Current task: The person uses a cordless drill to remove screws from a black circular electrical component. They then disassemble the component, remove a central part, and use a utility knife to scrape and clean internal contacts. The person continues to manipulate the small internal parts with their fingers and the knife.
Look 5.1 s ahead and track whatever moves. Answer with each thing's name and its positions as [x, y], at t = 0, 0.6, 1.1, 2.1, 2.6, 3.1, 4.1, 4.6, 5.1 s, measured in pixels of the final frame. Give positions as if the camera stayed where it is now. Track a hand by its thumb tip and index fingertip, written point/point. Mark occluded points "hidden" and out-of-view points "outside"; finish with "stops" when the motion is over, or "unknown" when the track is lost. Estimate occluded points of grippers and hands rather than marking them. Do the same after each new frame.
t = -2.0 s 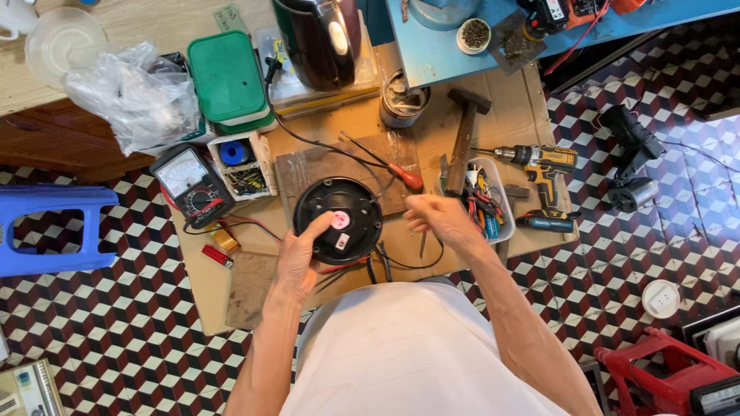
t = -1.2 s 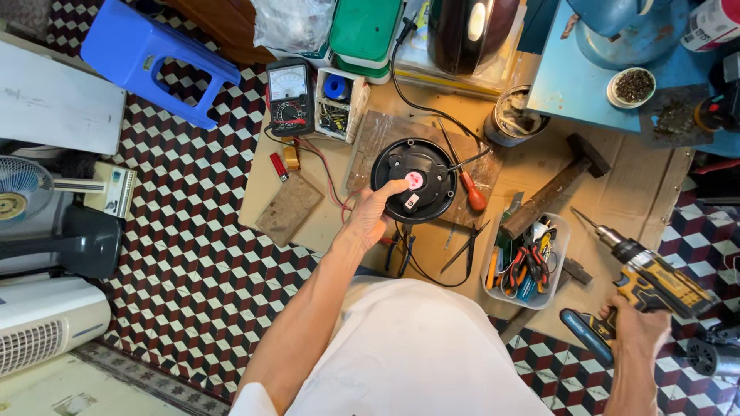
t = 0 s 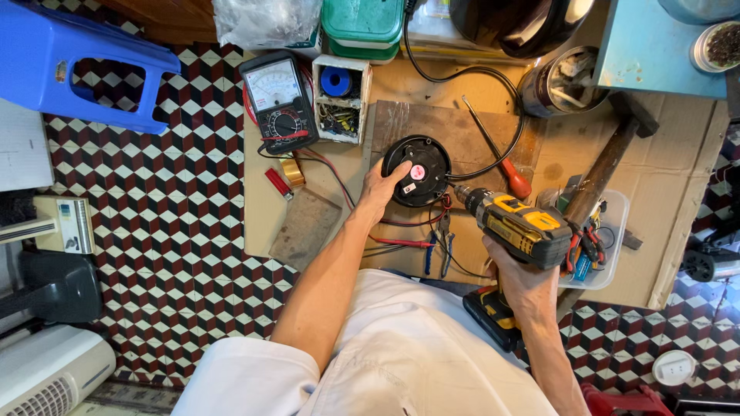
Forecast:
yellow and black cordless drill: [517, 233] [514, 229] [516, 228] [513, 223] [511, 222] [512, 223] [486, 197] [488, 195] [485, 182]
right hand: [486, 239]/[496, 229] [484, 237]/[490, 232] [487, 236]/[490, 231] [482, 231]/[489, 221] [477, 230]/[487, 219] [477, 233]/[486, 225] [454, 209]/[470, 186] [457, 209]/[468, 194] [456, 196]/[464, 188]

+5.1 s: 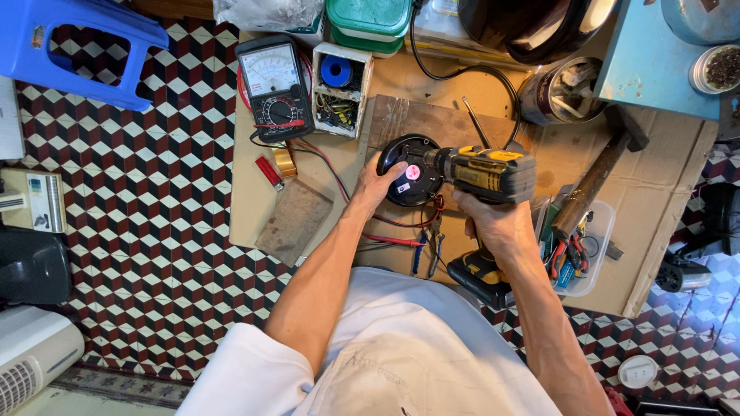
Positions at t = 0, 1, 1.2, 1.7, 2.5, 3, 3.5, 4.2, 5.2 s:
yellow and black cordless drill: [489, 183] [483, 189] [486, 190] [488, 231] [475, 232] [473, 229] [469, 233] [475, 238] [533, 245]
left hand: [404, 166]/[397, 154] [405, 163]/[396, 151] [404, 163]/[396, 149] [404, 161]/[399, 157] [409, 162]/[396, 159] [407, 161]/[394, 156] [408, 162]/[394, 157] [408, 161]/[393, 156] [427, 179]/[427, 174]
right hand: [455, 195]/[462, 188] [452, 200]/[463, 186] [452, 200]/[465, 189] [459, 239]/[471, 230] [448, 243]/[456, 238] [444, 236]/[451, 231] [441, 240]/[450, 235] [445, 241]/[456, 236] [496, 244]/[500, 231]

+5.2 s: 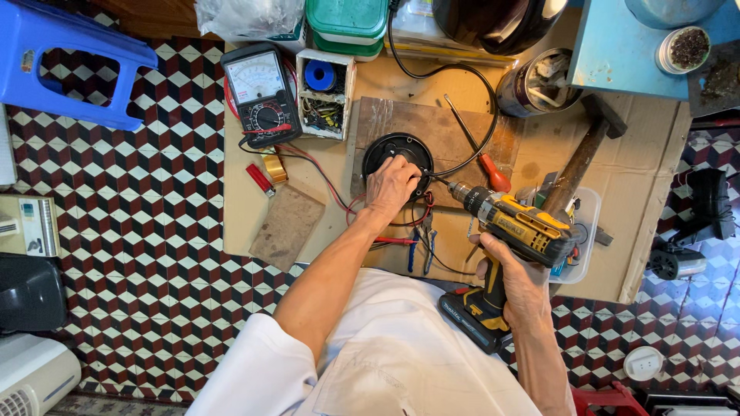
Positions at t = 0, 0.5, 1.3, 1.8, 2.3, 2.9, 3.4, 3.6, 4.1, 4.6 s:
black round kettle base with cord: [398, 166] [398, 166] [398, 166] [398, 166] [398, 166] [395, 163] [417, 169] [421, 173] stops
yellow and black cordless drill: [516, 235] [521, 232] [539, 258] [664, 330] [676, 214] [645, 192] [683, 202] stops
left hand: [417, 180]/[416, 175] [428, 173]/[431, 161] [392, 159]/[386, 150] [387, 143]/[382, 144] [407, 150]/[398, 135] [414, 184]/[380, 141] [436, 191]/[398, 147] [439, 185]/[395, 153] [442, 190]/[398, 156] [389, 162]/[391, 154]
right hand: [484, 239]/[488, 226] [486, 237]/[491, 224] [507, 260]/[509, 246] [631, 320]/[641, 305] [668, 219]/[652, 217] [637, 199]/[622, 206] [499, 202]/[493, 191] [461, 186]/[452, 171] [450, 188]/[444, 179] [465, 186]/[453, 180]

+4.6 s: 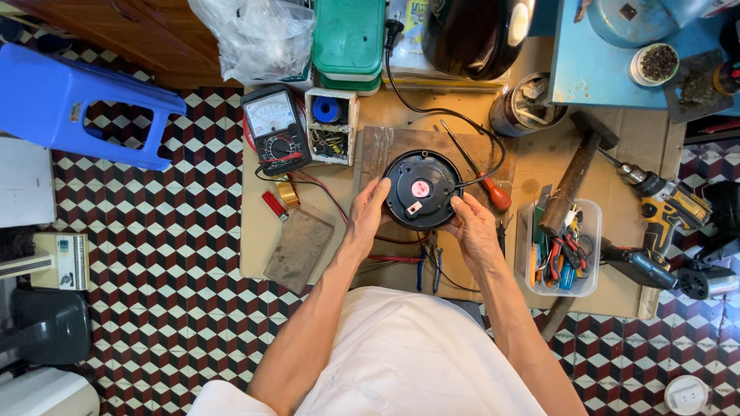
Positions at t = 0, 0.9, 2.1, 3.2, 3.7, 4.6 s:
black round kettle base with cord: [421, 190] [428, 189] [425, 192] [424, 197] [419, 208] [425, 253]
left hand: [386, 181]/[388, 176] [390, 187]/[402, 186] [388, 187]/[396, 189] [394, 188]/[395, 180] [398, 196]/[395, 192] [415, 217]/[426, 206]
right hand: [456, 199]/[446, 194] [460, 197]/[453, 185] [459, 198]/[447, 193] [457, 206]/[453, 192] [437, 209]/[442, 194] [425, 228]/[430, 220]

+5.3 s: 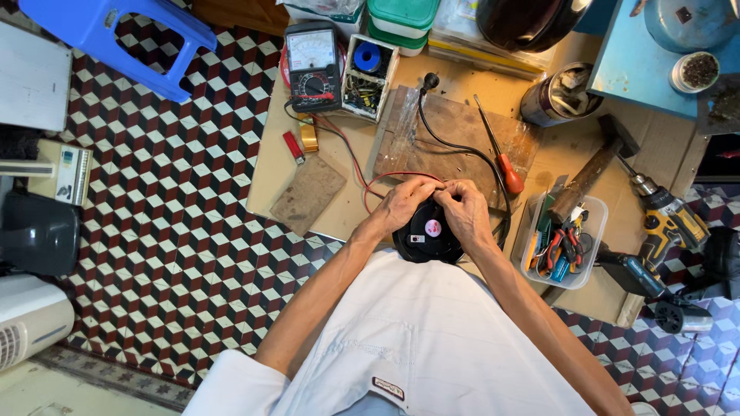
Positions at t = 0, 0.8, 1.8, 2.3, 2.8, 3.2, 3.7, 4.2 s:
black round kettle base with cord: [430, 226] [439, 172] [469, 121] [474, 116] [477, 118] [489, 136] stops
left hand: [428, 186]/[434, 184] [439, 133]/[435, 144] [462, 74]/[455, 90] [470, 62]/[468, 71] [481, 82]/[474, 74] [466, 136]/[484, 113] [452, 148]/[472, 128] [458, 149]/[484, 127]
right hand: [435, 194]/[439, 201] [487, 189]/[488, 174] [513, 153]/[511, 147] [515, 149]/[510, 143] [516, 149]/[515, 139] [528, 148]/[510, 139] [520, 151]/[515, 138] [516, 157]/[513, 143]

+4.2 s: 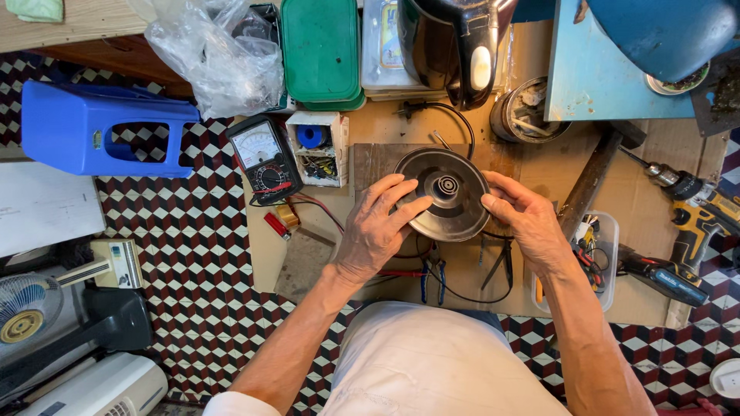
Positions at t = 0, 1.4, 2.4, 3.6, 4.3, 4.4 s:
black round kettle base with cord: [442, 194] [441, 201] [440, 208] [443, 200] [431, 209] [413, 210]
left hand: [411, 220]/[427, 201] [437, 211]/[408, 176] [438, 217]/[410, 185] [415, 191]/[414, 174] [397, 167]/[401, 172] [378, 168]/[390, 170]
right hand: [485, 201]/[483, 177] [448, 206]/[475, 181] [446, 213]/[479, 192] [446, 219]/[481, 192] [472, 204]/[465, 192] [462, 205]/[452, 193]

